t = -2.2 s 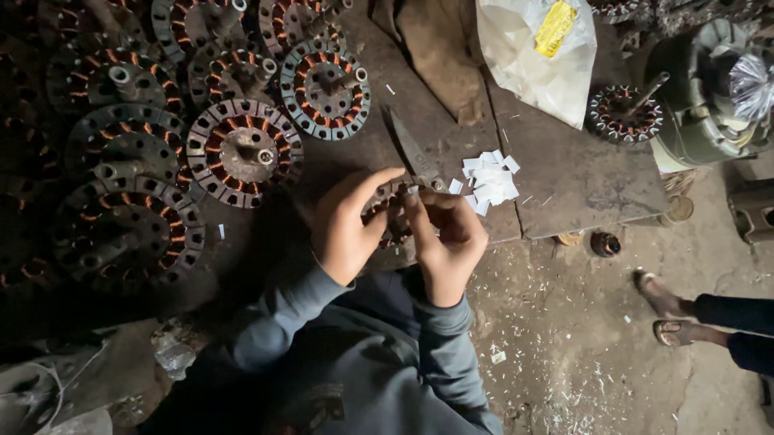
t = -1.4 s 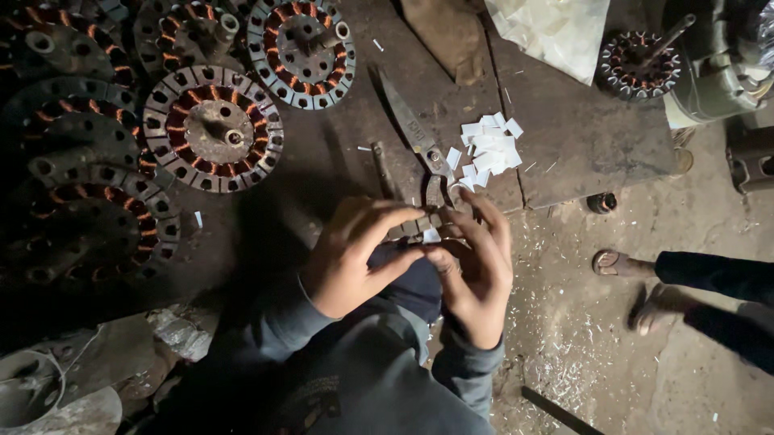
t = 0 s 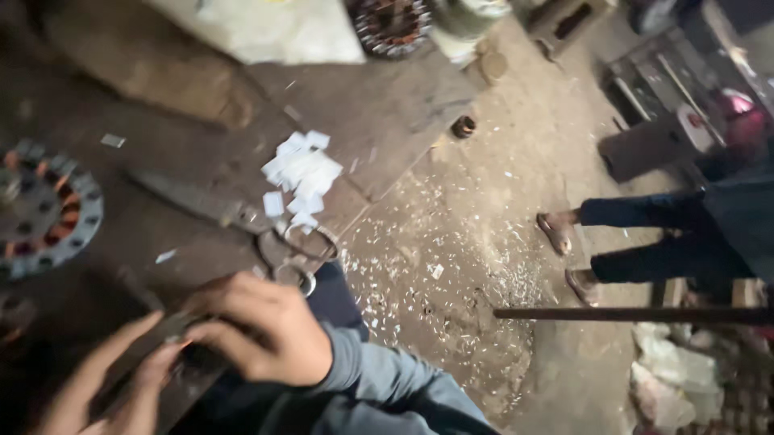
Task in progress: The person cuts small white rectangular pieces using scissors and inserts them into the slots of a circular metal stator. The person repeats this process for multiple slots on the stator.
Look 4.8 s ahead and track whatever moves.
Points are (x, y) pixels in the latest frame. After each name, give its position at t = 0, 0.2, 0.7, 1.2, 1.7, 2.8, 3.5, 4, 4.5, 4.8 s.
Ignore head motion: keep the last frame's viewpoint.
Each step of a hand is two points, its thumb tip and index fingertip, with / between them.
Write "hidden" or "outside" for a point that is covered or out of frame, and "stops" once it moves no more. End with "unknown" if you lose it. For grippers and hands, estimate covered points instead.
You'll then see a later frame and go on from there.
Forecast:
circular metal stator with copper coils and shaft: (151, 350) (139, 351) (102, 352) (111, 354) stops
large metal scissors: (246, 217) (246, 217) (243, 215) (317, 286) (374, 303) (319, 300) (326, 305) (306, 276) (207, 262) (207, 262)
small white rectangular piece: hidden hidden hidden hidden (278, 254) (297, 283) (297, 290) (283, 306) (208, 366) (183, 390)
right hand: (203, 333)/(202, 308) (244, 311)/(245, 275) (301, 287)/(295, 236) (334, 333)/(337, 321) (361, 356)/(375, 356) (310, 365)/(327, 336) (331, 351)/(343, 343) (316, 330)/(325, 317) (234, 365)/(222, 351) (209, 384)/(198, 376)

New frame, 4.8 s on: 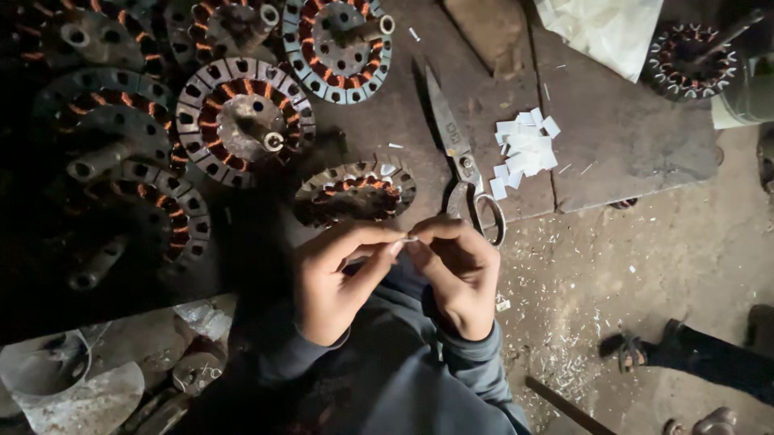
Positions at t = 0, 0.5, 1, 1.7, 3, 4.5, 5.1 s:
circular metal stator with copper coils and shaft: (354, 193) (354, 193) (349, 203) (398, 227) (386, 229) (370, 179) (370, 179)
large metal scissors: (464, 163) (464, 163) (464, 163) (464, 163) (464, 163) (461, 154) (483, 270)
small white rectangular piece: (408, 239) (359, 253) (381, 243) (411, 230) (401, 239) hidden hidden
left hand: (394, 247)/(396, 231) (354, 249)/(337, 251) (334, 187)/(330, 152) (390, 252)/(396, 219) (388, 257)/(378, 215) (348, 173)/(334, 130) (495, 195)/(501, 172)
right hand: (419, 250)/(418, 239) (365, 267)/(369, 242) (368, 193)/(374, 182) (420, 244)/(429, 233) (410, 247)/(433, 215) (456, 213)/(476, 178) (445, 295)/(444, 304)

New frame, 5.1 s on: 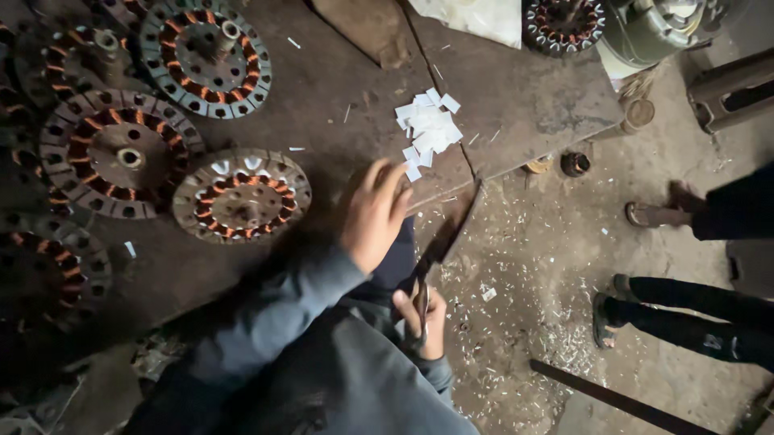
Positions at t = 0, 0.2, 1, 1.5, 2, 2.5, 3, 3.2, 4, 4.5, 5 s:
circular metal stator with copper coils and shaft: (242, 196) (242, 196) (242, 196) (242, 196) (242, 196) (242, 196) (242, 196) (242, 196) (242, 196) (291, 220) (319, 223)
large metal scissors: (428, 260) (412, 264) (417, 247) (422, 258) (413, 250) (400, 185) (376, 159) stops
small white rectangular piece: (412, 173) (415, 173) (419, 211) (424, 234) (410, 231) (393, 227) (389, 234) (383, 244) (278, 224) (306, 221) (333, 218)
left hand: (408, 186)/(407, 162) (405, 182)/(421, 157) (408, 220)/(415, 205) (416, 234)/(423, 220) (395, 242)/(401, 222) (387, 240)/(388, 219) (375, 241)/(378, 227) (371, 248)/(369, 244) (209, 234)/(196, 214) (277, 237)/(271, 200) (307, 245)/(304, 208)
right hand: (399, 295)/(402, 303) (394, 306)/(390, 298) (386, 281)/(403, 279) (404, 306)/(409, 308) (398, 303)/(405, 294) (397, 242)/(418, 225) (400, 249)/(398, 239) (390, 249)/(389, 243) (294, 235)/(294, 222) (318, 230)/(315, 210) (347, 228)/(365, 222)

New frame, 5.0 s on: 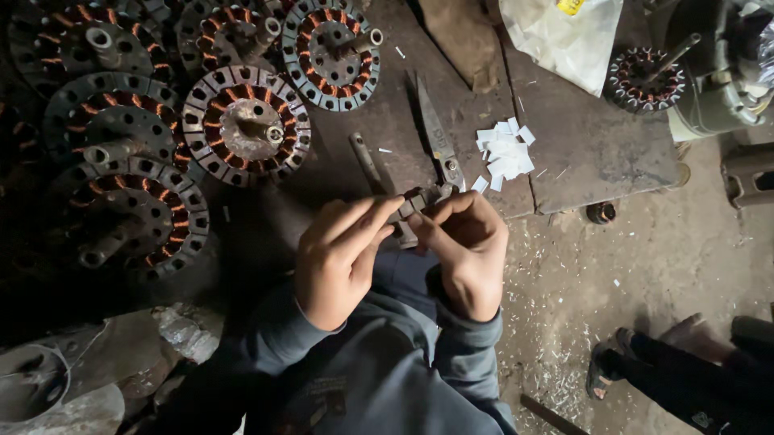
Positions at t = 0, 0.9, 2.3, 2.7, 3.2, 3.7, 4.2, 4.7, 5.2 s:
circular metal stator with copper coils and shaft: (399, 210) (395, 202) (369, 182) (369, 182) (369, 182) (376, 195) (399, 198) (395, 202) (384, 217)
small white rectangular piece: (406, 209) hidden (376, 203) (364, 205) (369, 179) hidden hidden hidden (398, 221)
left hand: (383, 227)/(396, 193) (382, 220)/(392, 187) (365, 220)/(357, 193) (362, 215)/(357, 205) (336, 188)/(333, 170) (366, 199)/(363, 169) (388, 223)/(384, 186) (381, 223)/(387, 186) (385, 240)/(377, 197)
right hand: (417, 221)/(435, 220) (412, 214)/(432, 212) (389, 208)/(389, 198) (373, 206)/(372, 204) (378, 184)/(385, 184) (401, 184)/(408, 173) (416, 203)/(437, 182) (416, 212)/(419, 204) (402, 225)/(414, 199)

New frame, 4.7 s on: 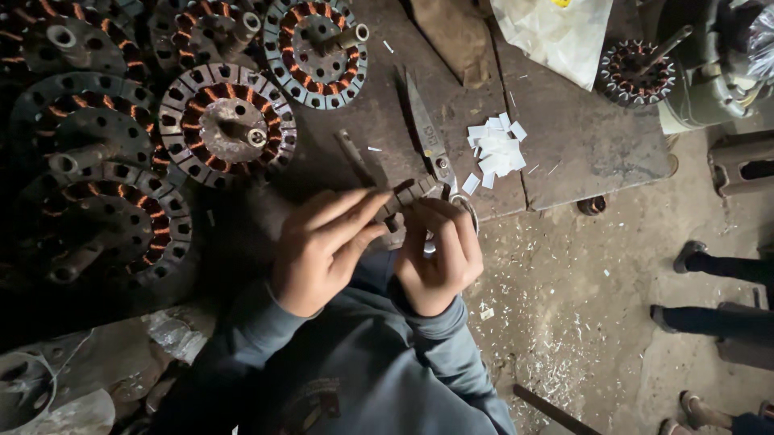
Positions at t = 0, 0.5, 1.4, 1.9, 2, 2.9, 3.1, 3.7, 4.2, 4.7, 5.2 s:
circular metal stator with copper coils and shaft: (393, 202) (381, 216) (387, 241) (368, 193) (353, 187) (349, 161) stops
large metal scissors: (441, 164) (441, 164) (441, 164) (441, 164) (441, 156) (491, 278) (487, 281) (435, 248) (448, 261) (461, 279) (471, 177)
small white rectangular piece: (470, 184) (470, 184) (470, 184) (470, 184) (470, 184) (472, 173) (469, 182) (460, 209) (452, 231) (476, 248) (433, 236)
left hand: (379, 224)/(385, 187) (383, 241)/(375, 198) (402, 257)/(395, 223) (361, 206)/(366, 171) (347, 195)/(362, 157) (465, 233)/(474, 178) (454, 232)/(471, 207) (418, 227)/(425, 216) (438, 241)/(443, 231) (466, 258)/(467, 250) (421, 240)/(422, 228)
right hand: (414, 213)/(418, 205) (400, 226)/(412, 200) (411, 247)/(429, 230) (430, 210)/(449, 187) (429, 214)/(449, 188) (456, 301)/(445, 296) (462, 296)/(440, 294) (395, 301)/(418, 274) (407, 290)/(422, 287) (419, 313)/(427, 315) (451, 229)/(472, 214)

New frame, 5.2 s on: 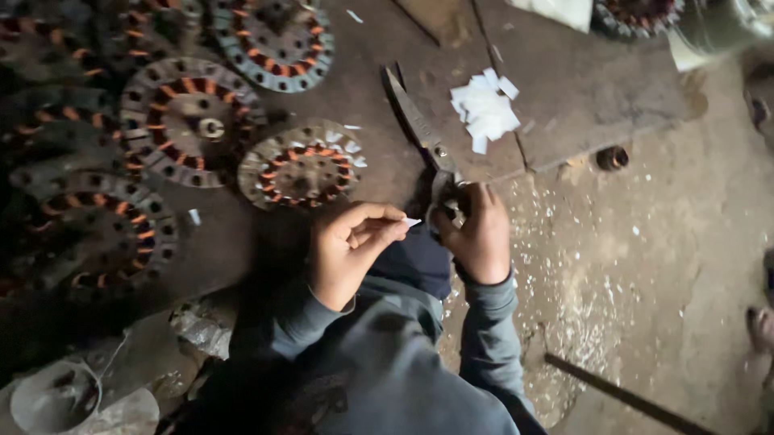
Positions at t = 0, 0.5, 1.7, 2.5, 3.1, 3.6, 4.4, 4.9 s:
circular metal stator with copper coils and shaft: (300, 167) (300, 167) (309, 184) (331, 200) (328, 187) (327, 228) (327, 253) (327, 250)
large metal scissors: (439, 153) (421, 132) stops
small white rectangular piece: (411, 222) (376, 227) (313, 155) hidden hidden hidden hidden hidden
left hand: (400, 228)/(400, 215) (370, 240)/(369, 230) (293, 180)/(285, 114) (313, 226)/(320, 182) (315, 218)/(320, 169) (334, 239)/(322, 207) (337, 265)/(334, 233) (333, 261)/(332, 232)
right hand: (436, 209)/(456, 191) (397, 239)/(395, 226) (322, 169)/(332, 159) (347, 219)/(359, 211) (339, 209)/(345, 198) (346, 236)/(352, 201) (362, 244)/(362, 226) (353, 244)/(358, 224)

